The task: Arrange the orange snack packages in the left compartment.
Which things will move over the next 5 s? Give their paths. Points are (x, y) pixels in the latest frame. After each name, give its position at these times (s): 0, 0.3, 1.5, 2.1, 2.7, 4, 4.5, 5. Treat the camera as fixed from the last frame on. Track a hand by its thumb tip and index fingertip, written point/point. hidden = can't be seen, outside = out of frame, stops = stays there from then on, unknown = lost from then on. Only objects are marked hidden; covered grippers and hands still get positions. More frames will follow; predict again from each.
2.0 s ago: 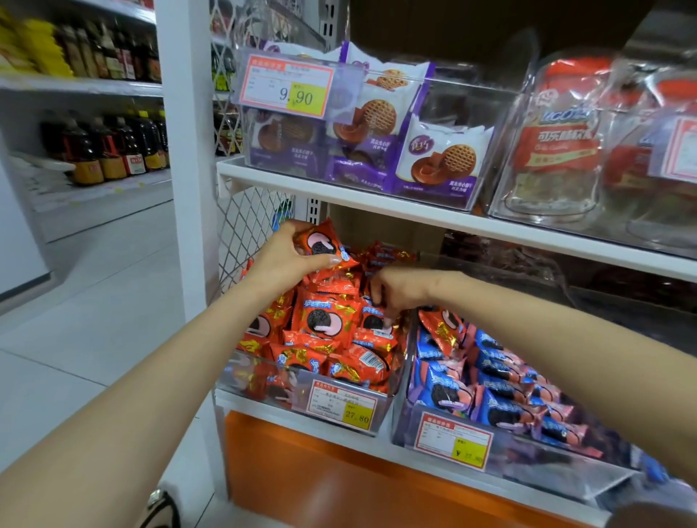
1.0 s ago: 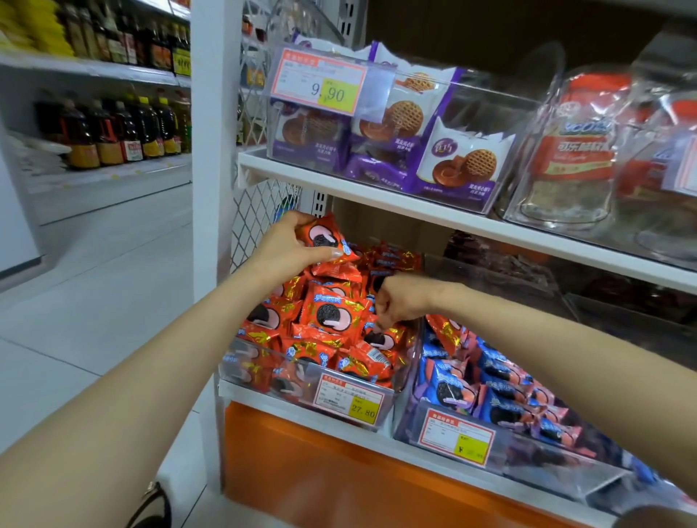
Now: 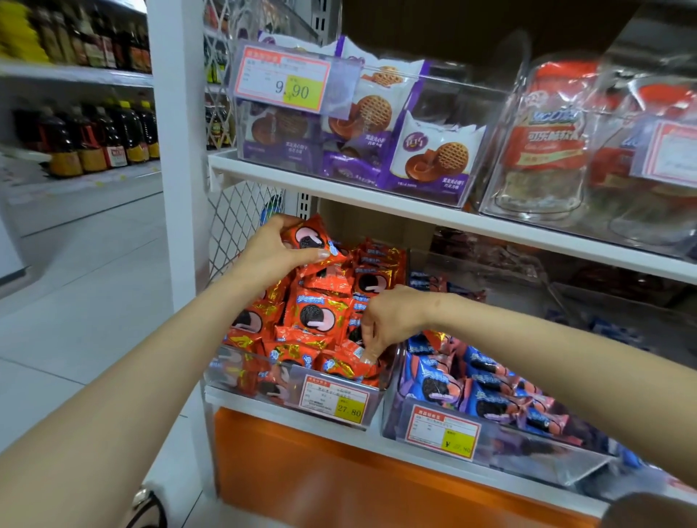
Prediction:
orange cookie packet: (311, 241) (310, 241) (304, 238) (299, 241) (301, 241) (292, 239) (289, 238) (278, 244)
orange cookie packet: (359, 333) (356, 320) (359, 340) (360, 345) (360, 343) (359, 348) (358, 349) (354, 357)
left hand: (327, 250)/(301, 217) (326, 250)/(303, 218) (320, 246)/(298, 216) (317, 249)/(292, 220) (319, 249)/(295, 220) (310, 247)/(286, 216) (306, 245)/(282, 214) (301, 258)/(272, 219)
right hand: (355, 362)/(367, 348) (361, 365)/(369, 341) (368, 336)/(356, 319) (345, 328)/(357, 321) (366, 341)/(369, 319) (354, 363)/(354, 325) (359, 362)/(357, 326) (293, 361)/(300, 346)

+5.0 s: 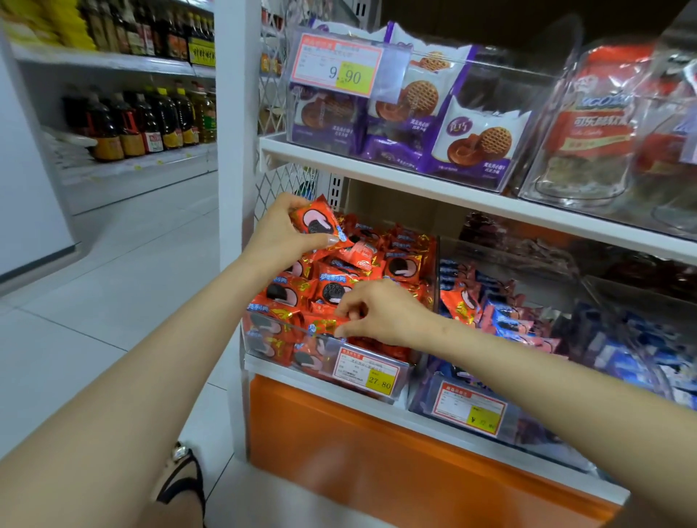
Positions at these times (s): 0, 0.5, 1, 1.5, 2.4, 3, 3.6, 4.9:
orange cookie packet: (318, 224) (322, 237) (322, 264) (324, 266) (340, 287) (325, 254) (341, 321) (341, 325)
orange cookie packet: (402, 267) (402, 267) (402, 267) (402, 267) (401, 273) (353, 318) (366, 292) (355, 280)
left hand: (339, 238)/(312, 201) (331, 238)/(313, 218) (324, 259)/(307, 234) (326, 261)/(317, 244) (342, 291)/(340, 263) (322, 254)/(323, 236) (345, 317)/(348, 296) (334, 326)/(339, 312)
right hand: (329, 333)/(334, 321) (371, 318)/(365, 316) (378, 350)/(378, 331) (384, 345)/(372, 318) (401, 282)/(402, 264) (353, 321)/(357, 301) (365, 294)/(374, 278) (398, 341)/(388, 316)

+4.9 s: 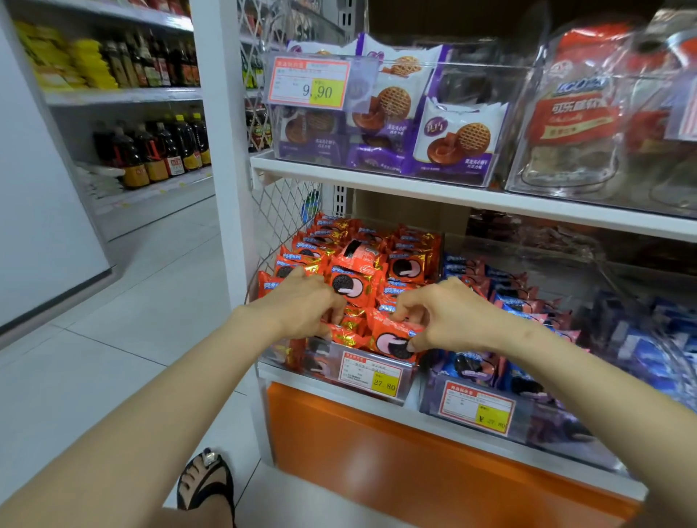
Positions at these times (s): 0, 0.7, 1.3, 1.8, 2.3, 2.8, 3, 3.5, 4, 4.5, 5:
orange cookie packet: (359, 257) (359, 257) (364, 257) (393, 264) (410, 257) (402, 275) (404, 274) (402, 276) (403, 275) (397, 252) (405, 245)
left hand: (338, 331)/(342, 317) (382, 335)/(380, 318) (360, 255)/(363, 232) (381, 251)/(367, 266) (330, 259)/(327, 247) (356, 267)/(353, 247) (354, 252)/(359, 234) (368, 254)/(381, 247) (348, 238)/(353, 233) (389, 261)/(379, 216) (339, 325)/(345, 283)
right hand: (399, 343)/(388, 318) (394, 348)/(383, 330) (408, 277)/(397, 265) (399, 271)/(399, 257) (413, 261)/(420, 239) (401, 277)/(396, 246) (406, 274)/(406, 247) (400, 276)/(398, 249) (402, 283)/(409, 255) (405, 260)/(413, 238) (406, 245)/(423, 233)

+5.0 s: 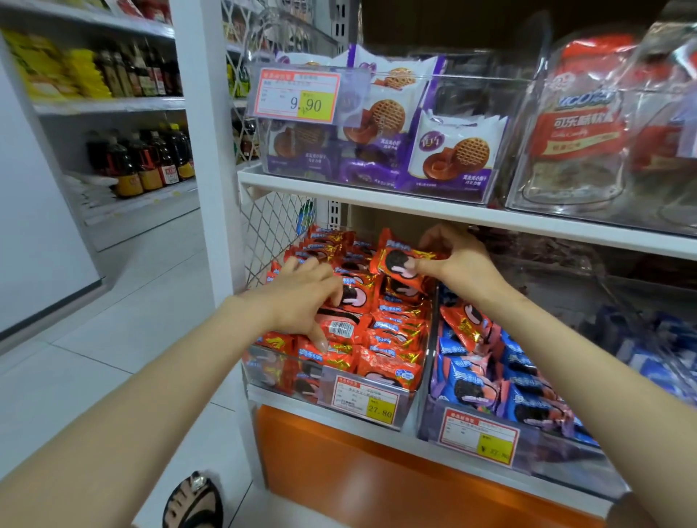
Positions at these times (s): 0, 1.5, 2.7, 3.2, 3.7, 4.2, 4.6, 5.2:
orange cookie packet: (351, 294) (335, 309) (338, 315) (328, 329) (334, 305) (402, 271) (405, 270) (410, 278)
left hand: (332, 347)/(339, 301) (330, 301)/(333, 280) (313, 264)/(318, 246) (283, 292)/(291, 288) (324, 318)/(320, 285) (337, 332)/(329, 305) (340, 330)/(334, 302) (374, 352)/(373, 336)
right hand: (402, 262)/(419, 249) (333, 306)/(364, 279) (400, 265)/(418, 234) (321, 334)/(331, 299) (323, 318)/(334, 299) (401, 268)/(410, 255) (409, 274)/(410, 241) (382, 377)/(389, 349)

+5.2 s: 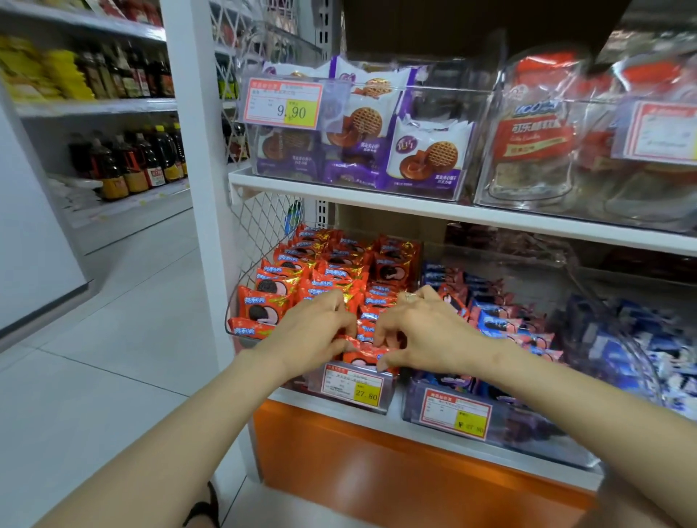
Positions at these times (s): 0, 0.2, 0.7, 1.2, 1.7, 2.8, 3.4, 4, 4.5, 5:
left hand: (360, 340)/(359, 326) (365, 344)/(362, 329) (370, 346)/(364, 331) (374, 323)/(375, 310) (371, 313)/(380, 307) (381, 344)/(396, 324) (257, 305)/(260, 286) (280, 310)/(286, 281) (281, 306)/(284, 288) (277, 288)/(281, 271)
right hand: (367, 363)/(374, 337) (372, 360)/(372, 338) (375, 355)/(371, 341) (382, 315)/(378, 311) (392, 314)/(389, 321) (389, 302)/(392, 299) (360, 293)/(363, 283) (363, 277)/(361, 277) (364, 277)/(359, 277) (393, 251)/(378, 251)

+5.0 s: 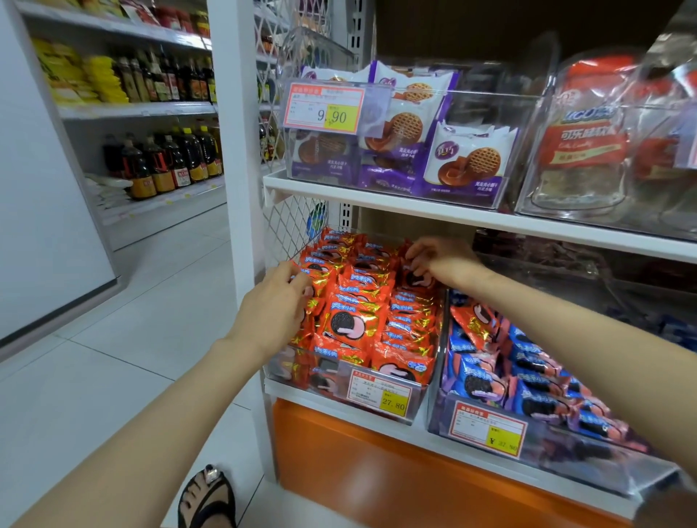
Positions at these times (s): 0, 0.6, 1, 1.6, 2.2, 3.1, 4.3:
orange cookie packet: (476, 323) (476, 323) (476, 323) (476, 323) (476, 323) (485, 325) (415, 285)
left hand: (305, 291)/(309, 274) (328, 261)/(321, 243) (329, 261)/(320, 241) (388, 273)/(386, 257) (394, 262)/(385, 248) (381, 295)/(380, 277) (366, 283)/(365, 274)
right hand: (421, 257)/(406, 257) (354, 248)/(348, 250) (364, 248)/(354, 247) (416, 265)/(410, 254) (420, 266)/(420, 258) (497, 340)/(482, 314) (413, 294)/(402, 268)

